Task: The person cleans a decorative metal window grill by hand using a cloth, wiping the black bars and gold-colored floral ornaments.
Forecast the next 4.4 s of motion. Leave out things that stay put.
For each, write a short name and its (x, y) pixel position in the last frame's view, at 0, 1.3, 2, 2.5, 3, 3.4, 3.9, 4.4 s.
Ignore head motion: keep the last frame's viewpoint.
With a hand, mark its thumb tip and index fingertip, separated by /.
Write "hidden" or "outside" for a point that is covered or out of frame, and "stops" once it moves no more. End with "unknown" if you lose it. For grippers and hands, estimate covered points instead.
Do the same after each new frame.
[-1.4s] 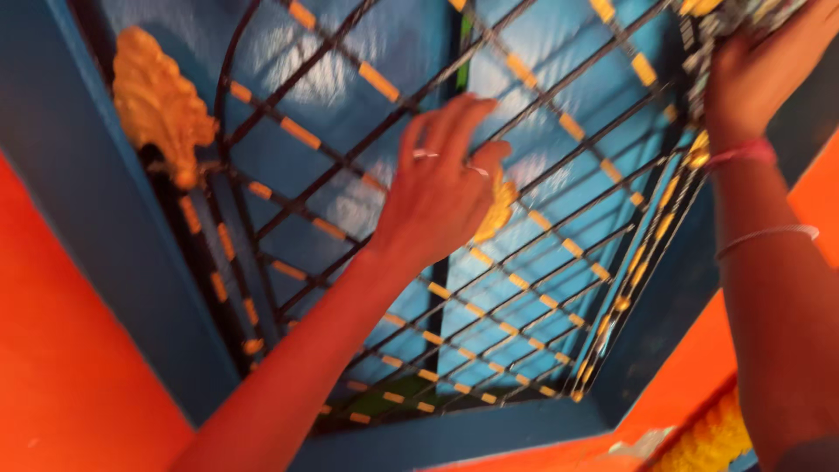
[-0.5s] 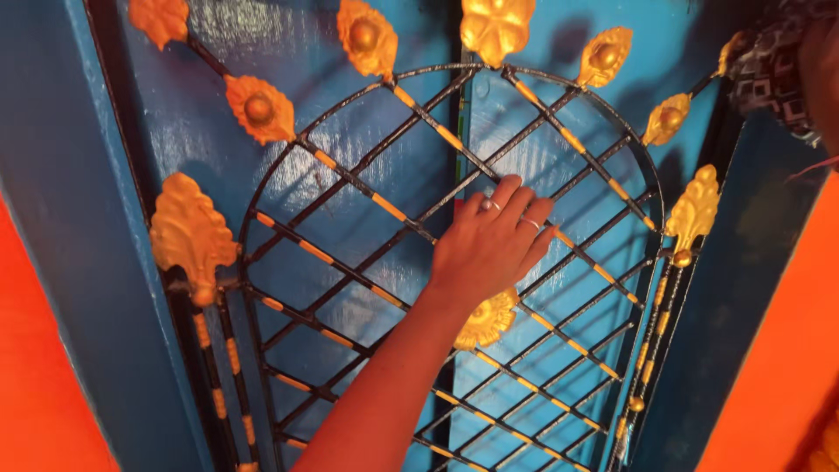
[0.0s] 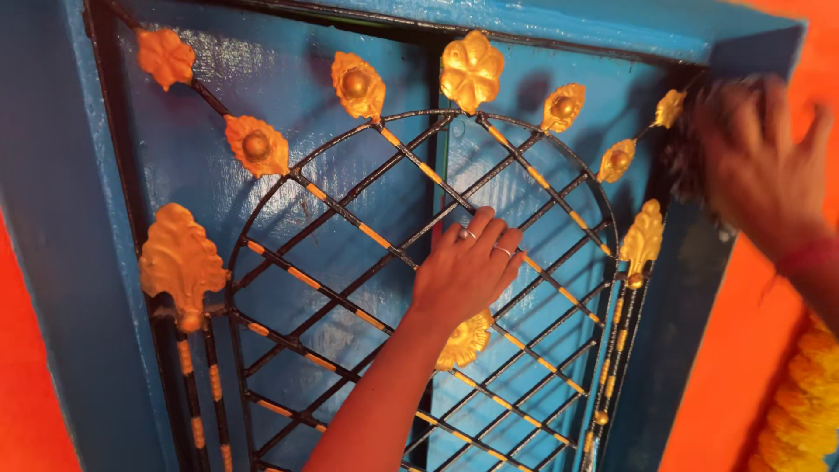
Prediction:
black and white patterned cloth: (705, 138) (740, 66) (730, 105) (709, 149) (697, 198) (688, 237) (646, 375) (669, 207)
left hand: (520, 254)/(510, 236) (520, 261)/(512, 240) (520, 261)/(513, 238) (521, 259)/(514, 238) (520, 260)/(513, 237) (533, 263)/(514, 236) (551, 273)/(530, 248) (530, 280)/(532, 256)
right hand: (728, 140)/(723, 110) (721, 104)/(723, 93) (709, 158)/(701, 152) (674, 196)/(680, 203) (666, 239)/(665, 243) (646, 281)/(646, 284) (617, 410)/(612, 407) (676, 235)/(669, 210)

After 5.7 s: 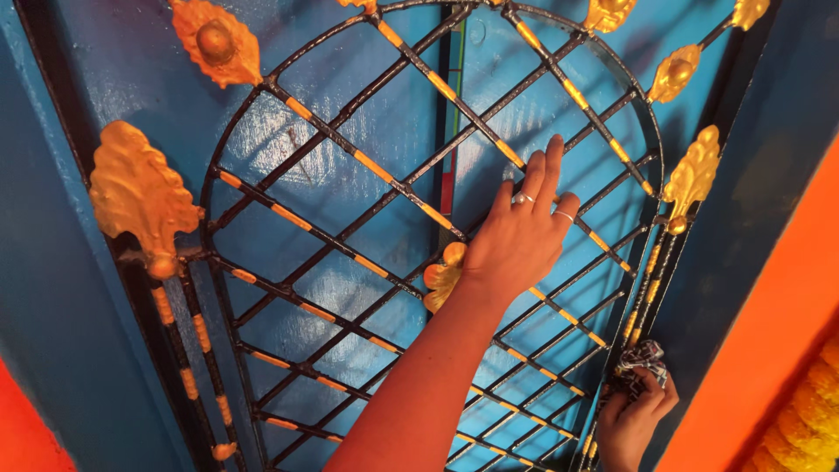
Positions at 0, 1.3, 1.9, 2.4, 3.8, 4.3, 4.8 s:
black and white patterned cloth: (640, 366) (703, 201) (677, 270) (654, 325) (485, 309) (58, 413) (36, 410)
left hand: (553, 220)/(550, 198) (551, 214)/(547, 198) (552, 214)/(546, 200) (550, 217)/(548, 200) (192, 196)/(200, 155) (134, 246)/(129, 211) (146, 272)/(127, 225)
right hand: (627, 392)/(641, 368) (695, 249)/(698, 209) (662, 306)/(669, 284) (637, 356)/(651, 331) (526, 264)/(553, 220) (99, 381)/(114, 303) (38, 347)/(68, 301)

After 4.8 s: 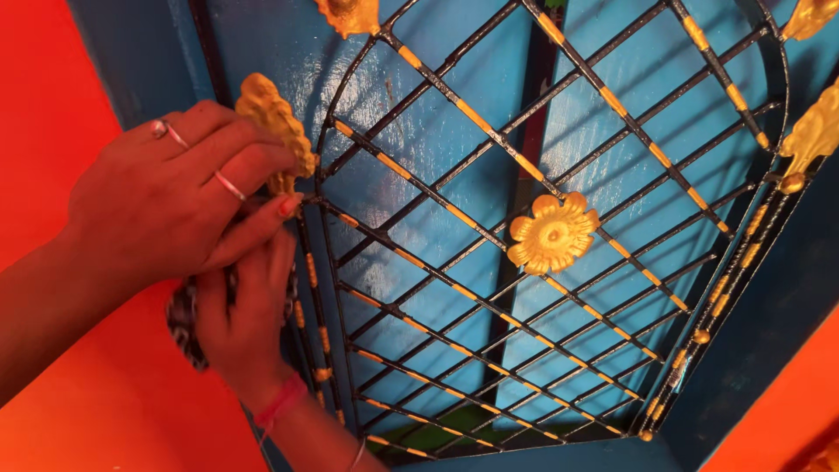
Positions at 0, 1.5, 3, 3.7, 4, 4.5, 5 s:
black and white patterned cloth: (210, 312) (370, 193) (385, 90) (475, 176) (442, 202) (355, 273) (363, 294)
left hand: (295, 201)/(282, 158) (270, 205)/(265, 185) (299, 233)/(273, 230) (298, 256)/(305, 228) (291, 240)/(298, 221) stops
right hand: (207, 262)/(225, 227) (368, 180)/(356, 143) (401, 26)/outside (486, 181)/(498, 155) (454, 220)/(458, 197) (318, 311)/(301, 295) (357, 343)/(323, 332)

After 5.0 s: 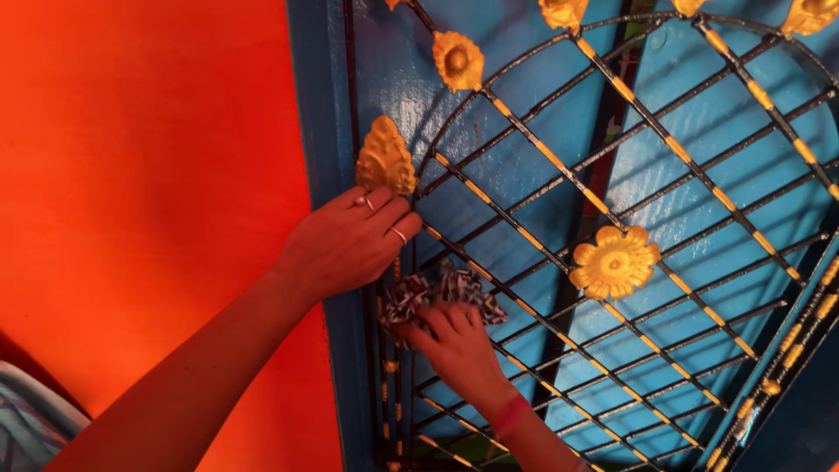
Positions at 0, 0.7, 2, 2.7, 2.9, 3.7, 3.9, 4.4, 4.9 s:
black and white patterned cloth: (439, 296) (722, 173) (734, 171) (727, 186) (761, 192) (689, 236) (693, 250) (662, 285) (651, 311)
left hand: (396, 239)/(404, 223) (399, 245)/(408, 228) (456, 307)/(474, 254) (463, 296)/(479, 257) (481, 306)/(497, 249) (511, 403)/(496, 365) (505, 409)/(487, 382) (492, 459)/(472, 427) (439, 458)/(409, 445)
right hand: (430, 338)/(404, 323) (721, 156)/(795, 116) (734, 168)/(781, 140) (737, 172)/(805, 135) (786, 169)/outside (689, 246)/(719, 236) (692, 267)/(719, 260) (680, 310)/(693, 296) (663, 346)/(668, 321)

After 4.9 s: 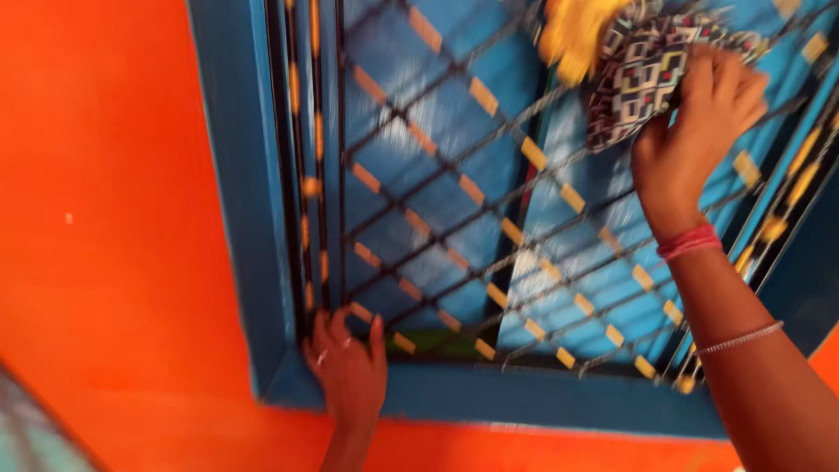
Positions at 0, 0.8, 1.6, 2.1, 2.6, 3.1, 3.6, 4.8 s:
black and white patterned cloth: (649, 72) (397, 296) (473, 407) (415, 411) (589, 423) (652, 426) (496, 403) (428, 220)
left hand: (376, 325)/(340, 312) (357, 341)/(337, 340) (359, 330)/(343, 321) (360, 334)/(344, 330) (364, 334)/(340, 325) (364, 331)/(339, 325) stops
right hand: (661, 132)/(671, 71) (391, 322)/(383, 309) (489, 400)/(506, 391) (432, 421)/(440, 391) (597, 413)/(611, 396) (664, 406)/(683, 404) (504, 413)/(520, 400) (458, 218)/(434, 193)

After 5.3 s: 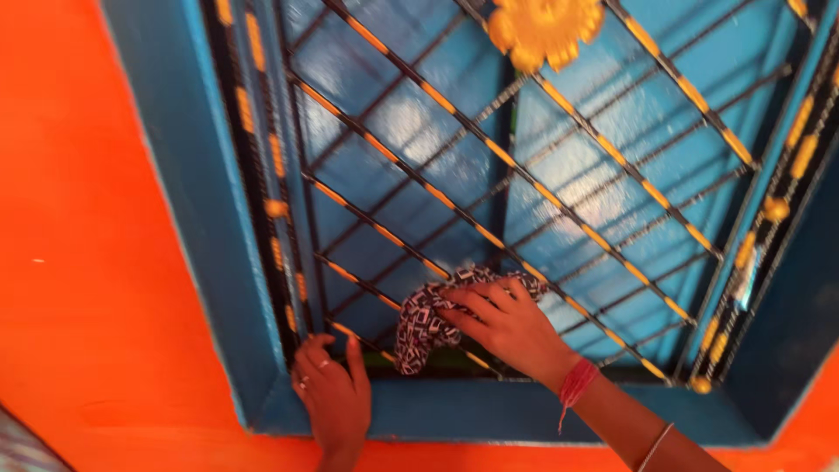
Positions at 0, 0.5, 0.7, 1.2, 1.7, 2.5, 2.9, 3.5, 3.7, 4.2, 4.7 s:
black and white patterned cloth: (446, 311) (282, 217) (303, 240) (451, 287) (374, 113) (519, 233) (622, 78) (628, 114) (632, 174) (455, 290) (486, 355)
left hand: (352, 337)/(327, 336) (336, 343)/(315, 337) (337, 342)/(311, 337) (352, 346)/(324, 338) (354, 342)/(317, 332) (357, 344)/(316, 337) stops
right hand: (464, 319)/(439, 303) (278, 200)/(248, 176) (312, 249)/(281, 209) (443, 259)/(460, 230) (277, 138)/(255, 80) (535, 261)/(510, 253) (624, 113)/(628, 79) (598, 150)/(618, 121) (604, 210)/(617, 179) (437, 341)/(422, 322) (496, 398)/(478, 355)

